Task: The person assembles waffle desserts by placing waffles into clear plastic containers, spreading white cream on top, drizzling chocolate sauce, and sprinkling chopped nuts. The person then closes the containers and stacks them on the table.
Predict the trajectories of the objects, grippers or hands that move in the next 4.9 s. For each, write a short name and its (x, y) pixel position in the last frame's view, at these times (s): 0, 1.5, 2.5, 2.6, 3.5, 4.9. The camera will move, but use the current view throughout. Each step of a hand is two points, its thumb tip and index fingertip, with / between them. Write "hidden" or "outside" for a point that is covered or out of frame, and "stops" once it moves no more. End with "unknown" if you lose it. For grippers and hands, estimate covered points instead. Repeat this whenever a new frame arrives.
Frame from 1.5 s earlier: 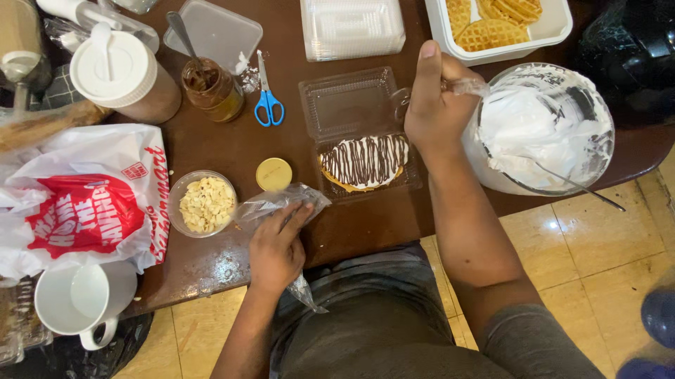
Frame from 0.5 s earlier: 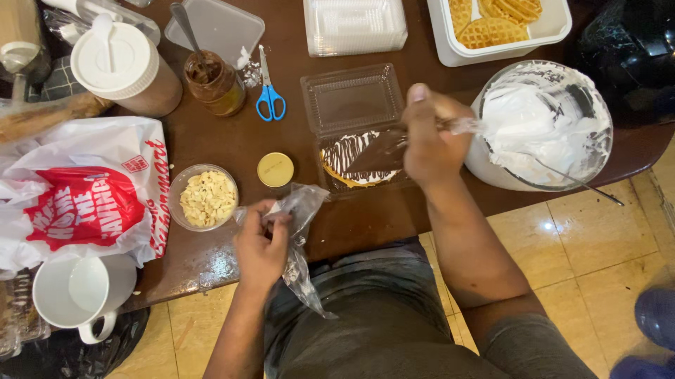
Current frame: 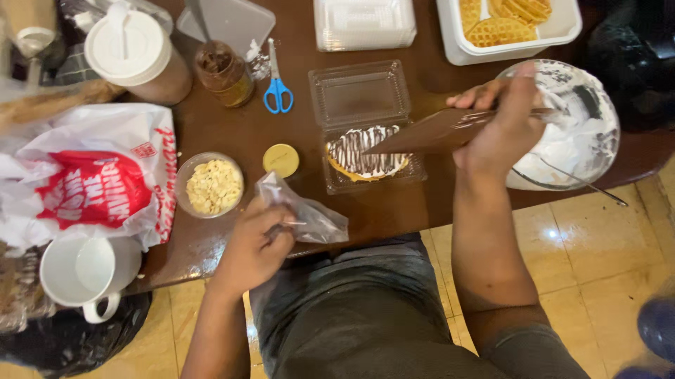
chocolate-filled piping bag: (443, 128) outside stops
empty clear piping bag: (301, 215) (252, 227) (251, 232) (255, 229) (269, 228) (269, 228)
left hand: (285, 231)/(290, 222) (247, 193)/(253, 191) (219, 183)/(204, 162) (223, 178)/(215, 162) (353, 144)/(369, 139) (367, 136)/(385, 131)
right hand: (536, 67)/(498, 96) (282, 207)/(282, 196) (312, 245)/(314, 236) (315, 243)/(320, 237) (328, 240)/(330, 236) (332, 240)/(334, 238)

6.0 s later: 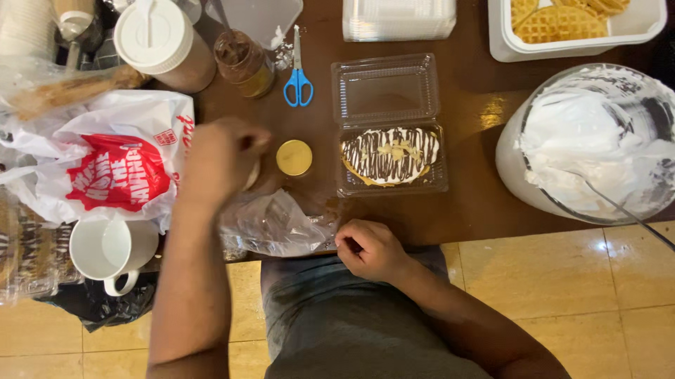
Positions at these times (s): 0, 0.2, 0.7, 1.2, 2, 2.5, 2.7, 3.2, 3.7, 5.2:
left hand: (259, 146)/(266, 137) (344, 140)/(354, 133) (392, 134)/(406, 133) (356, 145)/(369, 143) (318, 116)/(321, 94) (303, 139)/(306, 116) (222, 169)/(224, 158) (234, 163)/(237, 163) (387, 148)/(403, 142) (340, 186)/(331, 162)
right hand: (339, 240)/(341, 240) (338, 240)/(340, 241) (337, 242)/(338, 241) (338, 242)/(341, 240) (440, 196)/(447, 184) (468, 158)/(473, 134) (469, 165)/(484, 137) (436, 183)/(452, 158) (455, 194)/(477, 163) (445, 190)/(455, 162)

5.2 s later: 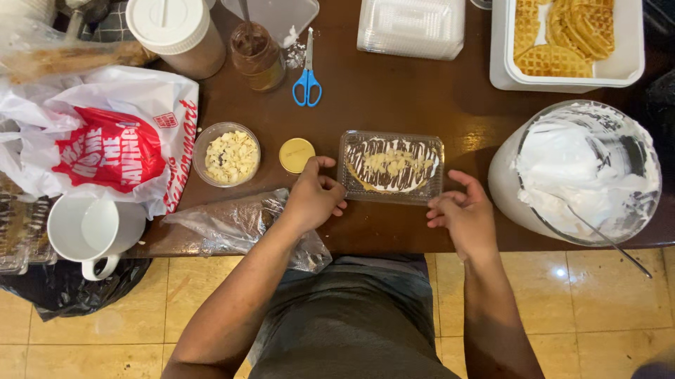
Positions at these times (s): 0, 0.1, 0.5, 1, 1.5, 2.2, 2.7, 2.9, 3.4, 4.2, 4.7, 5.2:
clear container with chocolate-drizzled waffle: (390, 166) (392, 168) (378, 155) (113, 238) (67, 356) (123, 317) (126, 307) (129, 303) (120, 303) (98, 259) (108, 248) (117, 259)
white mug: (94, 227) (94, 227) (94, 227) (94, 227) (94, 227) (101, 235) (120, 231) (143, 225) (150, 222) (360, 134) (364, 23) outside
left hand: (342, 189)/(333, 165) (341, 190)/(333, 164) (307, 213)/(299, 181) (86, 332)/(67, 318) outside (115, 369)/(112, 344) (129, 357)/(124, 336) (136, 353)/(128, 342) (130, 349)/(122, 330) (119, 309)/(114, 314) (122, 297)/(120, 286) (132, 295)/(118, 297)
right hand: (440, 201)/(450, 176) (441, 201)/(450, 175) (451, 186)/(448, 160) (188, 186)/(173, 164) (102, 306)/(90, 280) (117, 299)/(106, 275) (156, 277)/(144, 263) (178, 247)/(184, 236) (188, 232)/(194, 231) (397, 172)/(400, 169) (390, 55)/(393, 59) outside

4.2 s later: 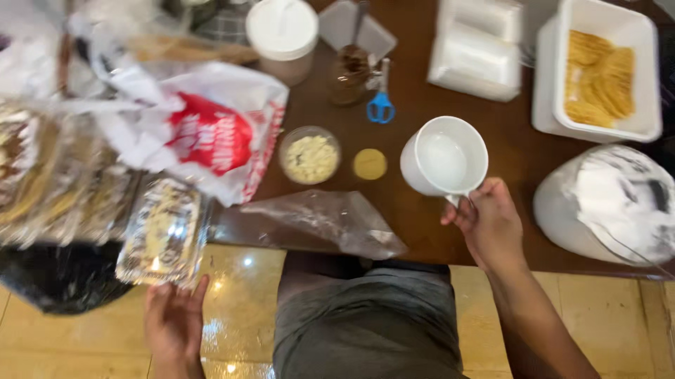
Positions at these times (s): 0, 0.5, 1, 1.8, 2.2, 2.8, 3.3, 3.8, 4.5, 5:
clear container with chocolate-drizzled waffle: (164, 232) (166, 226) (184, 240) (203, 233) (208, 231) (218, 213) (147, 200) stops
white mug: (445, 158) (446, 77) (419, 12) (362, 14) stops
white and red plastic shopping bag: (206, 128) (206, 128) (206, 128) (241, 146) (228, 111) (271, 80) (192, 95) stops
left hand: (166, 288)/(161, 292) (166, 277)/(164, 266) (179, 276)/(167, 276) (191, 285)/(185, 283) (195, 283)/(188, 281) (211, 264)/(200, 264) (199, 265)/(177, 254) (166, 353)/(172, 340) (349, 331)/(360, 292) (301, 168)/(298, 165)
right hand: (474, 194)/(477, 192) (470, 101)/(471, 105) (432, 7)/(429, 15) (198, 157)/(196, 87) (227, 46)/(224, 29) outside (296, 138)/(278, 105) (325, 273)/(310, 258) (353, 280)/(338, 263) (357, 246)/(349, 227)

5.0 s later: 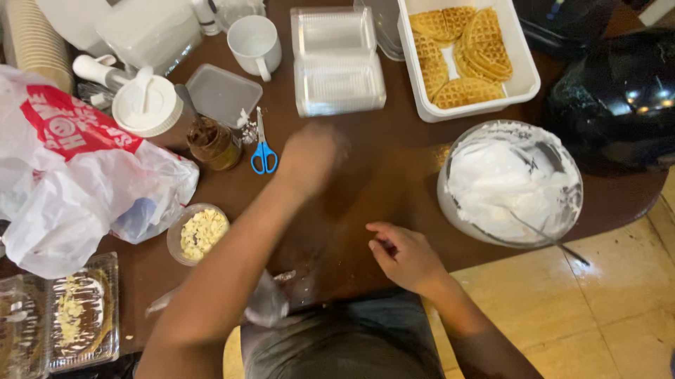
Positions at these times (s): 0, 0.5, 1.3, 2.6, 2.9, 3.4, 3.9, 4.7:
clear plastic clamshell container: hidden hidden (544, 136) (483, 208) (463, 226) (447, 244) (461, 239) (471, 206)
half-round plain waffle: (485, 44) (485, 44) (485, 44) (485, 44) (485, 44) outside outside (479, 237)
left hand: (341, 155)/(340, 151) (499, 148)/(495, 144) (556, 208)/(543, 202) (505, 259)/(507, 250) (500, 246)/(509, 235) (469, 227)/(503, 212) (486, 192)/(517, 162) (505, 155)/(519, 145)
right hand: (371, 244)/(370, 224) (511, 180)/(560, 169) (553, 209)/(563, 200) (504, 342)/(509, 307) outside outside outside (507, 247)/(498, 239)

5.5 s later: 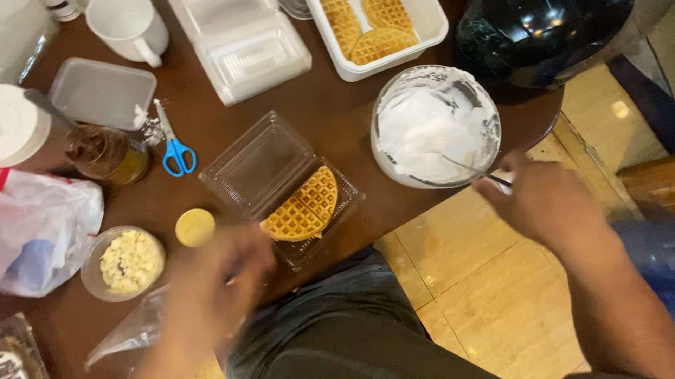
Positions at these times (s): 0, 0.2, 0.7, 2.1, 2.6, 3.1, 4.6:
clear plastic clamshell container: (285, 189) (285, 189) (285, 189) (268, 198) (267, 196) stops
long metal spoon: (472, 171) (450, 160) (450, 169) (343, 221) (342, 226) (338, 195) (363, 167)
left hand: (262, 264)/(259, 245) (314, 300)/(306, 280) (264, 257)/(241, 237) (277, 245)/(244, 222) (278, 245)/(244, 221) (277, 244)/(252, 222) (278, 245)/(253, 222)
right hand: (480, 181)/(510, 166) (464, 169)/(477, 172) (472, 172)/(480, 184) (367, 229)/(357, 237) (364, 239)/(353, 226) (366, 212)/(353, 199) (399, 187)/(389, 173)

